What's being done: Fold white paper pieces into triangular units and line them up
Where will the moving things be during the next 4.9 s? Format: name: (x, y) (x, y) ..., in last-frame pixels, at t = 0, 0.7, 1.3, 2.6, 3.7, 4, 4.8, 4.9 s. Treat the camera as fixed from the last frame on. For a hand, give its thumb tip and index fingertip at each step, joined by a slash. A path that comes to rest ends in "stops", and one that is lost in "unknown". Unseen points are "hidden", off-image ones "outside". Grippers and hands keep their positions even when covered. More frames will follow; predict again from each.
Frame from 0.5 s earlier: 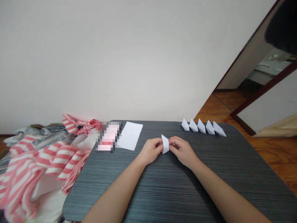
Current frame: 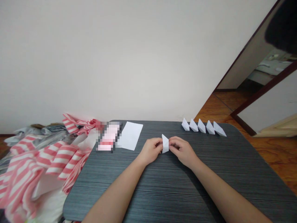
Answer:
folded white paper boat: (165, 144) (166, 144) (166, 144) (167, 144) (166, 137) (179, 130) (236, 131) (232, 130)
left hand: (164, 145)/(168, 147) (163, 145)/(168, 145) (163, 145)/(168, 146) (164, 144)/(168, 147) (156, 136)/(157, 132) (160, 139)/(161, 137) stops
right hand: (171, 146)/(167, 148) (171, 147)/(167, 148) (171, 147)/(167, 148) (173, 144)/(168, 138) (176, 144)/(172, 141) (190, 139)/(186, 134) (241, 138)/(241, 136) (236, 137)/(238, 135)

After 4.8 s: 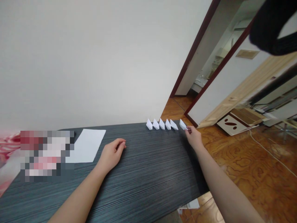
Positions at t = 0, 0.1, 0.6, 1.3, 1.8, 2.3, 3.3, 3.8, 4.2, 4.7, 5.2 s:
white paper sheet: (87, 146) (87, 146) (87, 146) (87, 146) (87, 146) (88, 142) (125, 140) (130, 142) (131, 149) (130, 149) (132, 144)
left hand: (124, 143)/(126, 142) (124, 143)/(126, 142) (125, 143)/(127, 143) (123, 145)/(126, 141) (103, 143)/(98, 142) (99, 143)/(97, 146) (117, 138)/(117, 140) (121, 142)/(124, 139) (118, 142)/(124, 140) (123, 145)/(124, 139) (124, 144)/(126, 144)
right hand: (186, 130)/(187, 128) (184, 130)/(185, 128) (182, 130)/(182, 128) (151, 149)/(147, 144) (131, 152)/(129, 140) (132, 152)/(130, 141) (140, 139)/(137, 136) (140, 140)/(139, 139) (143, 140)/(139, 140) (143, 138)/(139, 132) (140, 140)/(139, 135)

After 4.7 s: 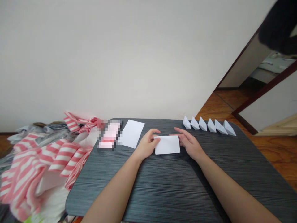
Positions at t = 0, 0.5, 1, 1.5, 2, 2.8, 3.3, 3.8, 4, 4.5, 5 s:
white paper sheet: (167, 144) (169, 140) (169, 140) (168, 139) (172, 146) (173, 152) (173, 154) (173, 155) (172, 153) (171, 150) (169, 145)
left hand: (160, 139)/(160, 133) (161, 139)/(162, 138) (160, 139)/(162, 141) (160, 139)/(161, 141) (163, 143)/(162, 148) (164, 147)/(161, 152) (165, 148)/(160, 153) (164, 148)/(161, 152) (163, 146)/(163, 151) (162, 144)/(163, 148) (161, 141)/(162, 144)
right hand: (180, 136)/(175, 129) (177, 138)/(176, 132) (177, 138)/(176, 132) (176, 138)/(175, 132) (179, 137)/(172, 137) (170, 144)/(168, 146) (168, 142)/(166, 145) (169, 140)/(169, 146) (171, 143)/(171, 148) (174, 143)/(175, 150) (176, 142)/(174, 148)

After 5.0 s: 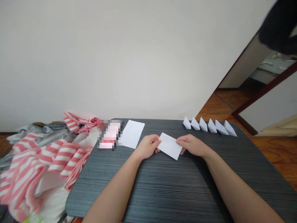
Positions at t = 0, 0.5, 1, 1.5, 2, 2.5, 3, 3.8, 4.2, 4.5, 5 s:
white paper sheet: (170, 146) (169, 141) (163, 136) (166, 141) (166, 142) (166, 142) (165, 142) (164, 141) (165, 139) (165, 140) (166, 143)
left hand: (161, 141)/(162, 144) (159, 135)/(161, 138) (159, 135)/(160, 140) (161, 139)/(162, 143) (163, 140)/(165, 142) (160, 137)/(163, 136) (161, 138)/(163, 135) (161, 138)/(161, 133) (162, 139)/(163, 138) (162, 139)/(163, 141) (163, 141)/(163, 144)
right hand: (176, 142)/(175, 148) (177, 139)/(176, 147) (173, 139)/(169, 144) (172, 140)/(172, 148) (172, 139)/(171, 144) (173, 140)/(168, 136) (174, 141)/(167, 140) (171, 143)/(167, 139) (172, 141)/(168, 137) (172, 141)/(169, 137) (173, 139)/(171, 142)

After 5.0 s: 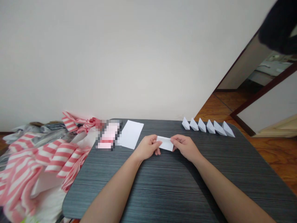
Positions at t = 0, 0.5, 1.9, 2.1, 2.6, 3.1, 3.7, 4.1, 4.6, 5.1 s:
left hand: (163, 142)/(162, 145) (163, 143)/(162, 146) (161, 139)/(160, 145) (161, 140)/(160, 146) (161, 141)/(161, 146) (161, 139)/(162, 144) (161, 137)/(162, 141) (159, 136)/(160, 141) (163, 140)/(163, 144) (166, 146)/(164, 144)
right hand: (172, 140)/(170, 143) (171, 140)/(170, 145) (170, 142)/(170, 148) (170, 142)/(169, 147) (169, 143)/(168, 148) (171, 140)/(169, 147) (170, 141)/(167, 145) (170, 147)/(167, 142) (171, 143)/(171, 145) (171, 142)/(170, 142)

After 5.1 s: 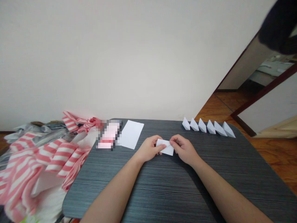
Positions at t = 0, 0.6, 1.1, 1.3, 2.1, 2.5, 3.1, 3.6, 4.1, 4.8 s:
left hand: (166, 146)/(164, 145) (164, 145)/(163, 144) (164, 144)/(163, 144) (164, 144)/(163, 144) (164, 144)/(163, 144) (164, 145)/(163, 145) (165, 146)/(164, 141) (165, 144)/(163, 139) (165, 145)/(164, 139) (165, 144)/(164, 136)
right hand: (171, 143)/(170, 143) (172, 142)/(171, 147) (172, 142)/(171, 146) (173, 141)/(172, 147) (170, 143)/(170, 149) stops

